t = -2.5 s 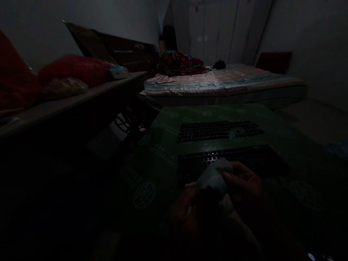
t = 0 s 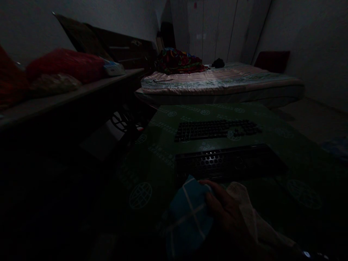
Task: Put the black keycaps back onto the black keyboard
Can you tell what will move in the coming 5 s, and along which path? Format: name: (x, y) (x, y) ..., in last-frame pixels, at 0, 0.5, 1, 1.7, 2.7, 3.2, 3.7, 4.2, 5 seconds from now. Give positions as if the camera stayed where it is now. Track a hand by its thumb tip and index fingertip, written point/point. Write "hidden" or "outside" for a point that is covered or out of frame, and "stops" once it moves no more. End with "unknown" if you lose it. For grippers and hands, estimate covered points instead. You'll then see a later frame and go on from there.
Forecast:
blue checked cloth: (189, 215) (190, 213) (197, 199) (200, 194) (191, 190) (190, 190) (191, 190) (189, 188) (202, 190)
right hand: (206, 194)/(199, 185) (206, 191)/(202, 183) (209, 189)/(205, 188) (202, 204)/(198, 180) (198, 204)/(188, 185) (199, 205)/(190, 188) (210, 209)/(197, 189) (202, 208)/(190, 188) (210, 205)/(201, 188)

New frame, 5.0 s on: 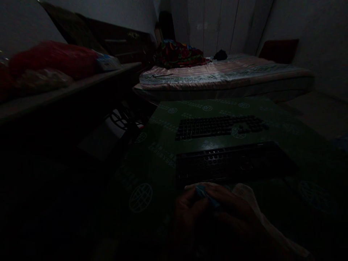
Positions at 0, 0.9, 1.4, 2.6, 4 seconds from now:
blue checked cloth: (206, 196) (210, 192) (216, 199) (220, 185) (227, 176)
left hand: (208, 200)/(209, 191) (214, 188)/(209, 184) (222, 197)/(223, 188) (230, 200)/(223, 187) (228, 200)/(231, 197)
right hand: (215, 213)/(204, 194) (221, 200)/(215, 189) (223, 201)/(216, 190) (228, 188)/(218, 179) (236, 177)/(226, 174)

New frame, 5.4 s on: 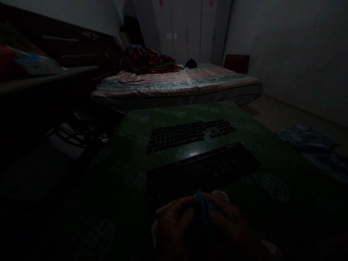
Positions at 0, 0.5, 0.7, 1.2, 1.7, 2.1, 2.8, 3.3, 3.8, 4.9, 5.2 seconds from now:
blue checked cloth: (201, 206) (201, 218) (202, 218) (201, 204) (218, 159) (217, 158) (218, 155) (220, 158) (221, 158) (213, 156) (216, 156)
left hand: (198, 208)/(196, 203) (198, 210)/(200, 205) (200, 214)/(201, 209) (199, 202)/(195, 201) (160, 173)/(158, 170) (159, 173)/(158, 166) (158, 173)/(159, 168) (158, 173)/(159, 168) (158, 173)/(159, 169) (154, 173)/(156, 169) (153, 173)/(155, 169)
right hand: (206, 211)/(195, 199) (208, 228)/(190, 206) (208, 227)/(192, 215) (205, 205)/(201, 207) (228, 165)/(224, 161) (227, 166)/(225, 162) (229, 164)/(226, 161) (229, 166)/(227, 163) (229, 167)/(227, 164) (225, 163)/(219, 160) (228, 164)/(221, 162)

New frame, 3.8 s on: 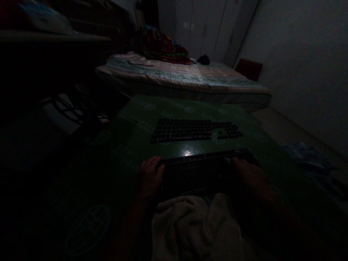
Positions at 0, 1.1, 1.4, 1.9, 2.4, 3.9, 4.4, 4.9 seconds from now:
blue checked cloth: (227, 161) (220, 157) (223, 158) (246, 139) (227, 158) (224, 157) (223, 155) (222, 154)
right hand: (236, 171)/(233, 168) (233, 166)/(225, 162) (236, 168)/(227, 164) (254, 149)/(250, 140) (236, 167)/(231, 163) (235, 165)/(229, 160) (231, 162)/(227, 162) (230, 160)/(226, 159)

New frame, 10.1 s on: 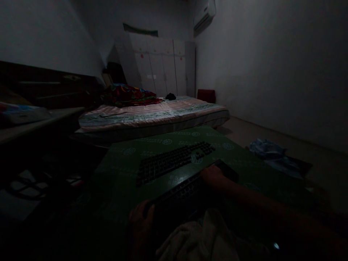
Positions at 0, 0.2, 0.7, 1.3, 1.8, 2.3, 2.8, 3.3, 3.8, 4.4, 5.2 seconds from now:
right hand: (206, 178)/(206, 180) (207, 177)/(206, 180) (210, 179)/(208, 181) (212, 181)/(211, 182) (214, 181)/(213, 183) stops

